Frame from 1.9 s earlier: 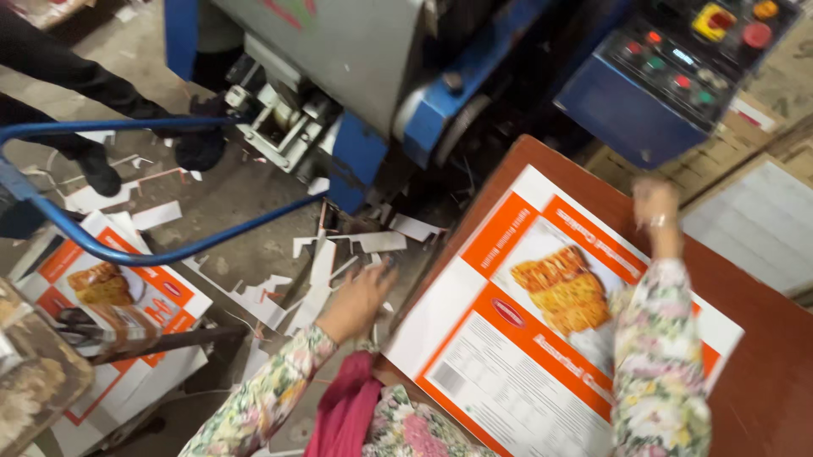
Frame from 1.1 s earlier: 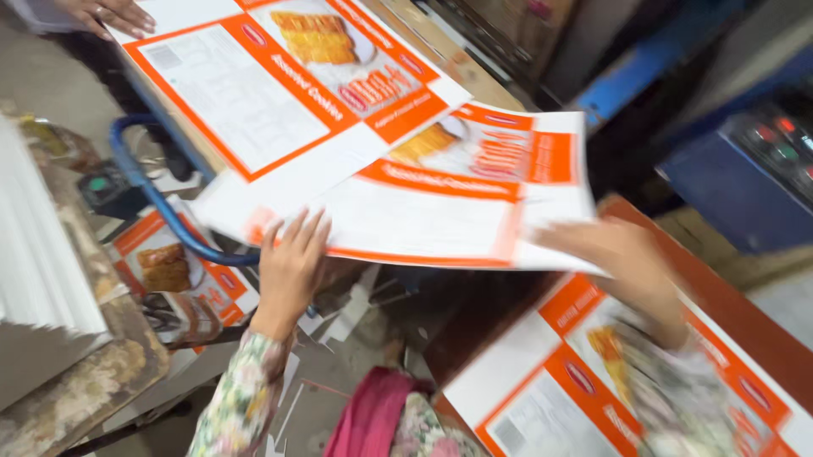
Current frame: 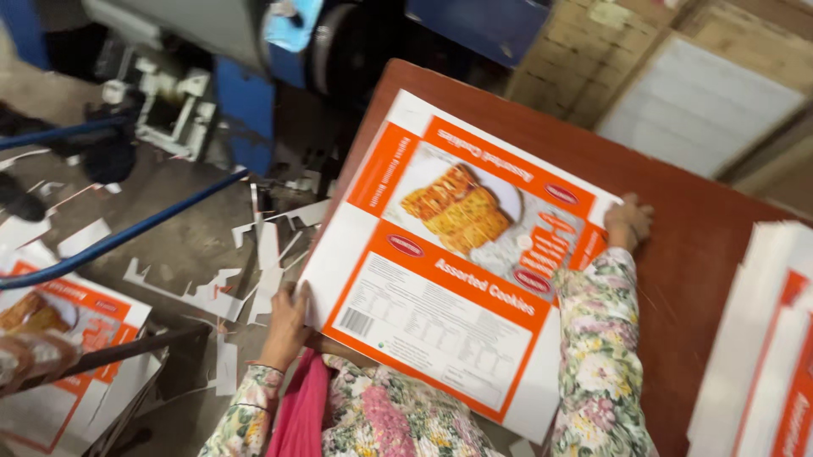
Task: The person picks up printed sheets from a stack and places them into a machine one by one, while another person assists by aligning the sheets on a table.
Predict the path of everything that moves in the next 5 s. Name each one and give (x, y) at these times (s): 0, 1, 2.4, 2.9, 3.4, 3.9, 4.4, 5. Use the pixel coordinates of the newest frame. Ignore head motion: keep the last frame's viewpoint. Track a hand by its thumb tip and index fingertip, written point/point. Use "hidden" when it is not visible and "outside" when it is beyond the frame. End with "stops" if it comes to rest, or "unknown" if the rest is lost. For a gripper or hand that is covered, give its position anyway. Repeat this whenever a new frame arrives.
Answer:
printed cookie box sheet: (457, 254) (287, 185) hidden hidden hidden hidden hidden hidden
printed cookie box sheet: hidden outside (450, 259) (417, 241) (322, 184) (322, 184) hidden hidden
printed cookie box sheet: hidden hidden hidden hidden outside (3, 158) (436, 250) (431, 249)
left hand: (304, 328)/(306, 283) (91, 211)/(38, 180) (293, 325)/(294, 281) (288, 320)/(289, 286) (147, 242)/(109, 212) (46, 290)/(25, 247) (316, 326)/(333, 305) (286, 333)/(288, 286)
right hand: (612, 204)/(633, 195) (72, 24)/outside (591, 205)/(631, 184) (546, 159)/(565, 131) (119, 5)/outside (379, 218)/(346, 192) (552, 385)/(544, 372) (590, 188)/(598, 174)

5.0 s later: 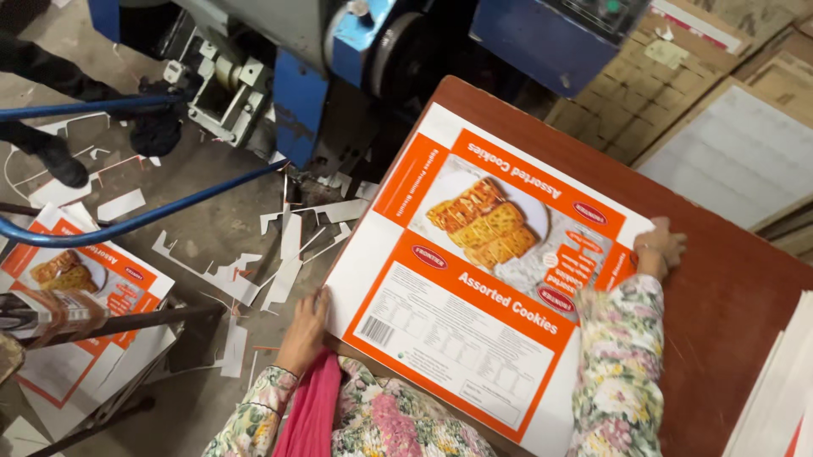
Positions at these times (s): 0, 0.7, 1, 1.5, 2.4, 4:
printed cookie box sheet: (483, 273) (381, 204) (381, 204) (381, 204) hidden hidden
printed cookie box sheet: hidden hidden outside (203, 198) (491, 282) hidden
printed cookie box sheet: hidden hidden hidden outside hidden (426, 247)
left hand: (315, 334)/(324, 287) (218, 135)/(190, 86) (105, 101)/(12, 38) (178, 312)/(190, 287) (317, 338)/(319, 294) (266, 319)/(282, 296)
right hand: (644, 229)/(655, 216) outside (133, 37)/(131, 33) unknown

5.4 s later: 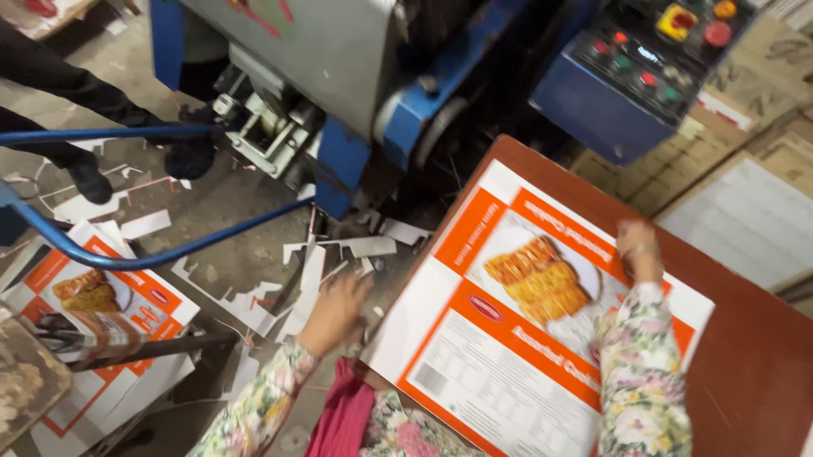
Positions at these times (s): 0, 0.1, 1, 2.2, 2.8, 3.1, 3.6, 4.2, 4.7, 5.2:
printed cookie box sheet: hidden hidden (487, 303) (563, 353) (483, 273) (483, 273) hidden hidden hidden hidden
printed cookie box sheet: hidden hidden (169, 86) hidden outside (190, 55) (561, 350) (599, 364) (564, 349) (510, 275)
left hand: (353, 309)/(368, 268) (334, 242)/(328, 198) (287, 366)/(303, 343) (369, 373)/(387, 333) (264, 133)/(217, 81) (231, 202)/(172, 153) (395, 399)/(413, 378) (398, 400)/(401, 337) (380, 377)/(400, 335) (286, 137)/(252, 86)
right hand: (615, 218)/(624, 214) (579, 127)/(581, 128) outside/(697, 440) (683, 316)/(718, 295) (335, 65)/(341, 41) (269, 136)/(260, 129) outside (704, 344)/(751, 327) (678, 304)/(713, 289) (378, 37)/(379, 1)

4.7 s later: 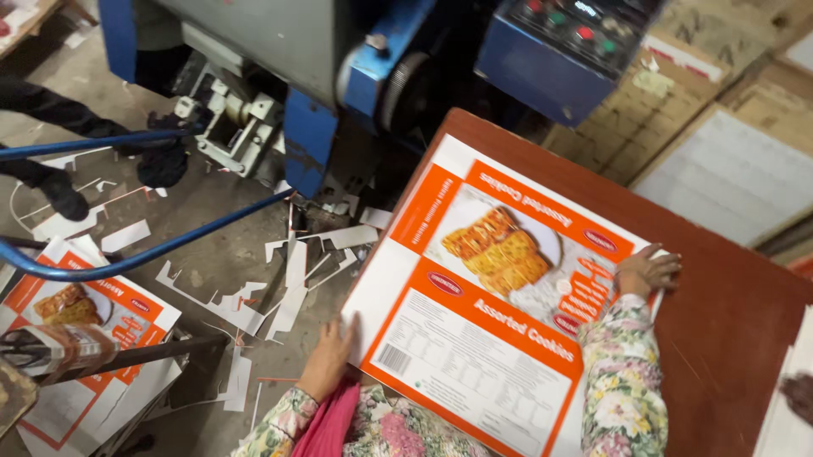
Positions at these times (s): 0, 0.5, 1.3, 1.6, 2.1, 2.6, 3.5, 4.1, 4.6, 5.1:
printed cookie box sheet: (498, 302) (419, 230) (419, 230) hidden hidden hidden hidden hidden hidden hidden
printed cookie box sheet: hidden hidden (412, 267) (515, 302) (516, 301) (493, 295) (375, 277) hidden hidden hidden
printed cookie box sheet: hidden hidden (101, 46) hidden hidden hidden (188, 146) (503, 286) (498, 297) (494, 275)
left hand: (337, 354)/(352, 312) (196, 121)/(147, 70) (286, 339)/(300, 313) (402, 368)/(418, 345) (336, 350)/(352, 308) (337, 340)/(355, 299) (132, 250)/(93, 203) (372, 352)/(391, 324) (331, 351)/(341, 310) (332, 293)/(340, 247)
right hand: (628, 252)/(660, 233) (292, 15)/outside unknown

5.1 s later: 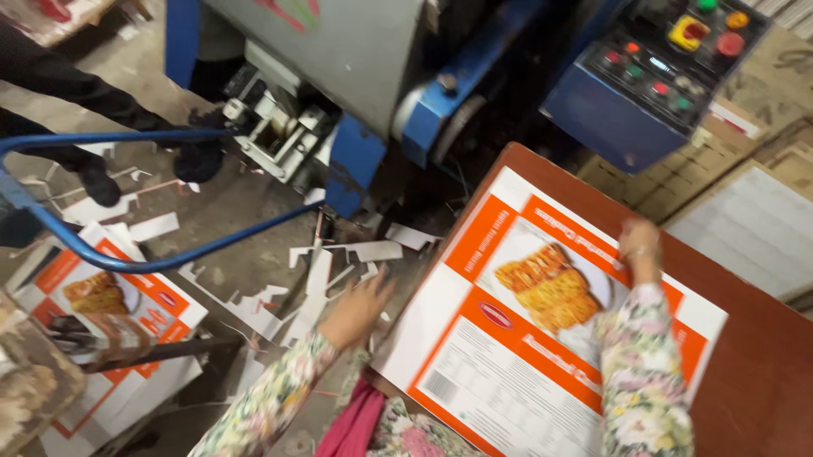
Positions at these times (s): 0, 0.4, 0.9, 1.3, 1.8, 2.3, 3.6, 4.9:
printed cookie box sheet: hidden outside (254, 190) (537, 341) (567, 344) (534, 338) outside hidden
printed cookie box sheet: hidden hidden (94, 57) (94, 57) hidden hidden (535, 311) (513, 311)
left hand: (376, 322)/(391, 276) (237, 173)/(206, 128) (161, 269)/(153, 226) (394, 383)/(413, 366) (377, 377)/(388, 324) (364, 366)/(375, 324) (354, 367)/(375, 344) (354, 345)/(374, 306)
right hand: (624, 221)/(629, 216) (332, 36)/(335, 16) (467, 256)/(438, 237) outside (702, 330)/(745, 314) (648, 298)/(688, 280) outside (602, 254)/(630, 241)

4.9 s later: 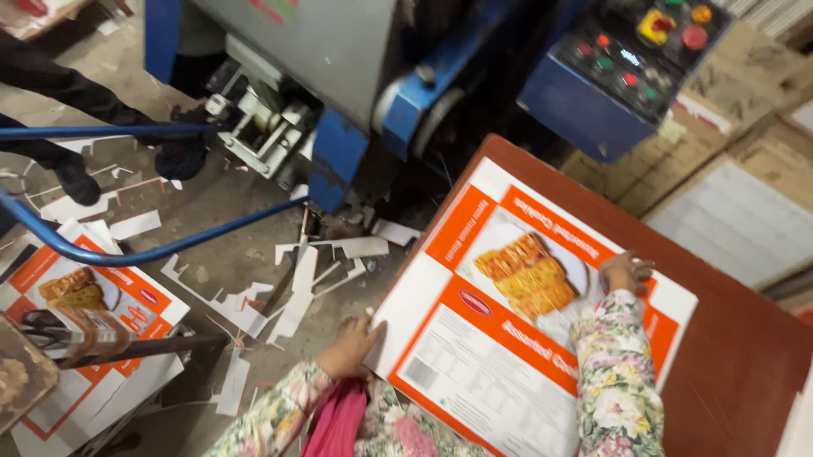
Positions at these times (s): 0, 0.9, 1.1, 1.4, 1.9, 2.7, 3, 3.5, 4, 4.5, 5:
printed cookie box sheet: (521, 317) (474, 367) (474, 367) hidden hidden hidden hidden hidden hidden hidden hidden
printed cookie box sheet: hidden (275, 223) (514, 313) (567, 333) (569, 345) (501, 281) (501, 281) (501, 281) hidden hidden hidden
printed cookie box sheet: hidden (127, 100) (127, 100) hidden hidden hidden (196, 1) (490, 308) (577, 339) (556, 346) (520, 317)
left hand: (365, 358)/(383, 317) (187, 310)/(182, 267) (348, 385)/(365, 360) (418, 380)/(442, 360) (371, 374)/(400, 331) (308, 256)/(285, 210) (265, 262)/(233, 219) (299, 360)/(319, 344) (403, 381)/(434, 354) (368, 382)/(379, 335) (353, 360)/(364, 321)
right hand: (605, 257)/(633, 244) (543, 291)/(491, 259) outside outside (697, 313)/(728, 302) (462, 33)/(464, 26) (255, 78)/(237, 63) outside/(708, 420) outside/(682, 448) (706, 310)/(718, 301) (579, 169)/(577, 171)

